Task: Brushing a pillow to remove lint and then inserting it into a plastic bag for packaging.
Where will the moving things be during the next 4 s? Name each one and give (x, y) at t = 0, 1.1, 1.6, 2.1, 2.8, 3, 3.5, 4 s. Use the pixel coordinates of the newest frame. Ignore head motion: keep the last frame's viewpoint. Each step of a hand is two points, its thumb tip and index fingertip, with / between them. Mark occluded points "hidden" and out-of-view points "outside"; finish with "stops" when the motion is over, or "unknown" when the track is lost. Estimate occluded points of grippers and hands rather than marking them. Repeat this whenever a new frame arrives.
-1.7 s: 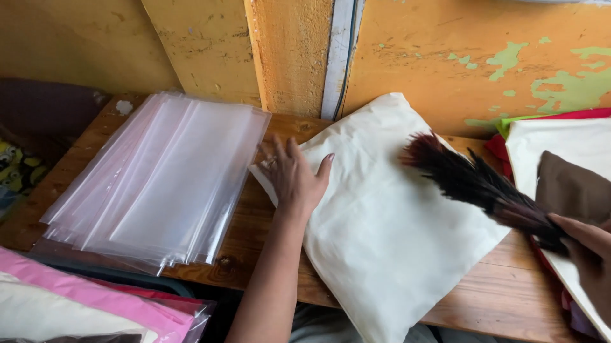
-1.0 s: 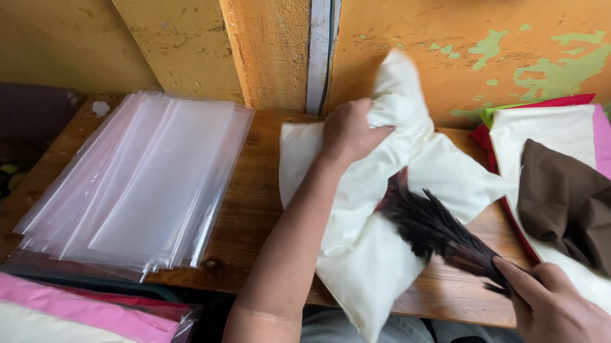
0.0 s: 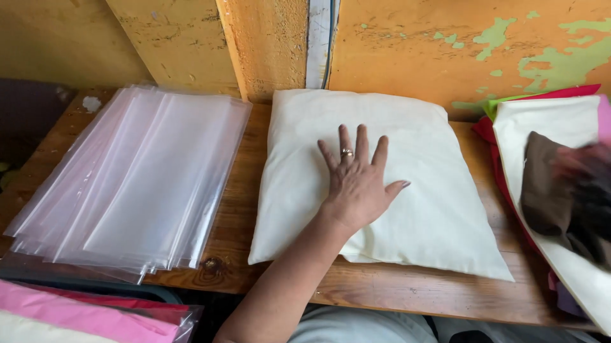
cream white pillow: (368, 179) (380, 209) (381, 207) (383, 205) (382, 208) (377, 204) (377, 202) (373, 191)
black feather duster: hidden (379, 186) (318, 179) (449, 152) (440, 192) (424, 178) (376, 165) hidden
left hand: (404, 183)/(382, 147) (408, 229)/(358, 163) (406, 239)/(363, 166) (409, 231)/(373, 165) (404, 216)/(378, 179) (402, 215)/(373, 185) (372, 182)/(347, 142) (406, 213)/(373, 164)

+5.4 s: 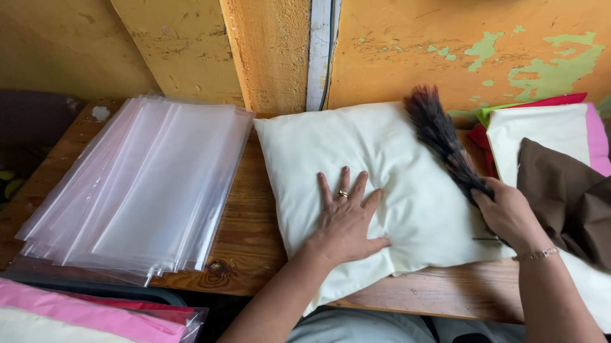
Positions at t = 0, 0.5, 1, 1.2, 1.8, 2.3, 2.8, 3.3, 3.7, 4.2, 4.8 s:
cream white pillow: (368, 195) (330, 197) (368, 218) (363, 217) (366, 209) (366, 207) (366, 208) (368, 210) (365, 209) (365, 215) (364, 215)
black feather duster: (449, 148) (454, 167) (409, 175) (410, 171) (361, 165) (332, 160) (364, 119) (342, 134) (305, 175) (329, 183) (397, 175)
left hand: (389, 244)/(379, 191) (388, 205)/(358, 167) (424, 239)/(395, 194) (414, 235)/(387, 194) (414, 233)/(388, 189) (416, 233)/(387, 190) (354, 202)/(323, 169) (356, 210)/(322, 175) (365, 213)/(300, 177) (367, 215)/(311, 178) (358, 213)/(329, 180)
right hand: (478, 195)/(472, 191) (486, 228)/(476, 215) (468, 233)/(458, 205) (470, 219)/(455, 194) (424, 183)/(405, 166) (400, 177)/(375, 164) (413, 148)/(392, 135) (400, 154)/(377, 140) (365, 187)/(341, 174) (385, 196)/(364, 181) (455, 235)/(440, 206)

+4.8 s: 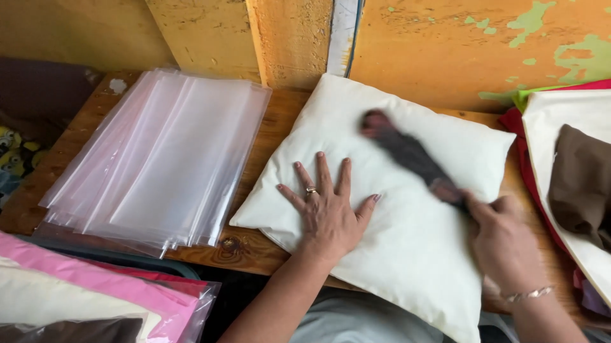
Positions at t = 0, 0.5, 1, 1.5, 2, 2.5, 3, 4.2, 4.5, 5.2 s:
cream white pillow: (382, 200) (382, 198) (381, 199) (384, 191) (386, 192) (374, 202) (375, 200) (371, 198) (372, 193) (384, 186)
black feather duster: (418, 160) (380, 209) (456, 181) (466, 175) (499, 167) (483, 154) (472, 154) (481, 171) (498, 179) (409, 189)
left hand: (376, 197)/(346, 162) (378, 201)/(349, 157) (393, 202)/(367, 164) (421, 200)/(385, 154) (421, 204)/(389, 160) (398, 168)/(370, 127) (382, 168)/(351, 135) (385, 174)/(354, 143) (377, 170)/(363, 160) (372, 115)/(347, 91)
right hand: (478, 226)/(463, 194) (467, 279)/(445, 229) (513, 263)/(509, 224) (512, 272)/(510, 228) (531, 251)/(527, 214) (522, 229)/(515, 195) (514, 200)/(497, 173) (513, 234)/(505, 205) (498, 240)/(493, 227) (480, 268)/(466, 226)

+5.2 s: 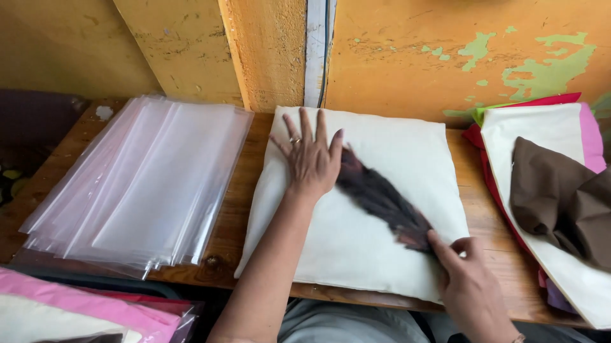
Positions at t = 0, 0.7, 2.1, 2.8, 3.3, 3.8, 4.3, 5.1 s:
cream white pillow: (358, 198) (348, 194) (347, 201) (349, 200) (355, 197) (349, 199) (354, 201) (343, 196)
black feather duster: (384, 200) (351, 169) (395, 183) (425, 190) (286, 161) (400, 161) (431, 173) (412, 138)
left hand: (342, 133)/(320, 112) (317, 147)/(296, 120) (351, 161)/(331, 134) (348, 158)/(330, 134) (343, 157)/(314, 124) (347, 160)/(325, 132) (365, 182)/(335, 150) (407, 223)/(396, 168)
right hand: (452, 272)/(437, 232) (438, 248)/(419, 210) (477, 262)/(471, 228) (491, 267)/(491, 250) (390, 237)/(380, 207) (457, 232)/(462, 206) (470, 246)/(471, 223) (468, 194)/(466, 190)

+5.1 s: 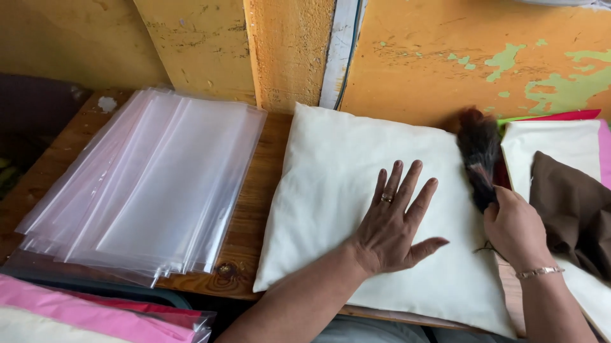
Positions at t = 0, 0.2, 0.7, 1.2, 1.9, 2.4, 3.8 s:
cream white pillow: (382, 214) (382, 214) (382, 214) (382, 211) (382, 218) (369, 232) (412, 240)
black feather duster: (479, 160) (347, 168) (349, 170) (503, 191) (514, 198) stops
left hand: (445, 242)/(435, 183) (439, 269)/(435, 186) (418, 233)/(411, 164) (407, 207)/(388, 172) (419, 226)/(369, 193) (376, 235)/(337, 190) (428, 192)/(420, 170)
right hand: (493, 210)/(490, 205) (417, 254)/(423, 245) (403, 251)/(391, 225) (508, 242)/(502, 233) (455, 242)/(463, 218) (461, 217)/(476, 192) (448, 209)/(457, 173)

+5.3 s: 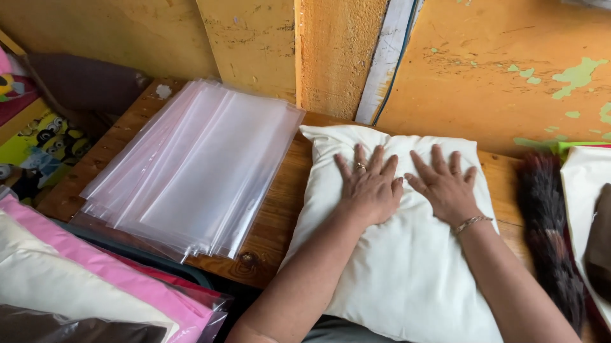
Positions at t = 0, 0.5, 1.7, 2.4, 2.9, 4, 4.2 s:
cream white pillow: (393, 233) (404, 234) (414, 228) (416, 233) (416, 232) (456, 238) (472, 255)
black feather duster: (550, 233) (550, 233) (471, 163) (363, 214) (416, 172) (506, 113) (468, 132)
left hand: (401, 177)/(395, 156) (403, 184)/(391, 156) (462, 305)/(439, 219) (459, 281)/(433, 203) (453, 258)/(419, 185) (492, 312)/(487, 298) (492, 247)/(503, 242)
right hand: (408, 177)/(411, 154) (437, 181)/(453, 159) (527, 248)/(537, 255) (452, 236)/(433, 224) (464, 244)/(453, 220) (546, 182)/(545, 158) (502, 192)/(505, 174)

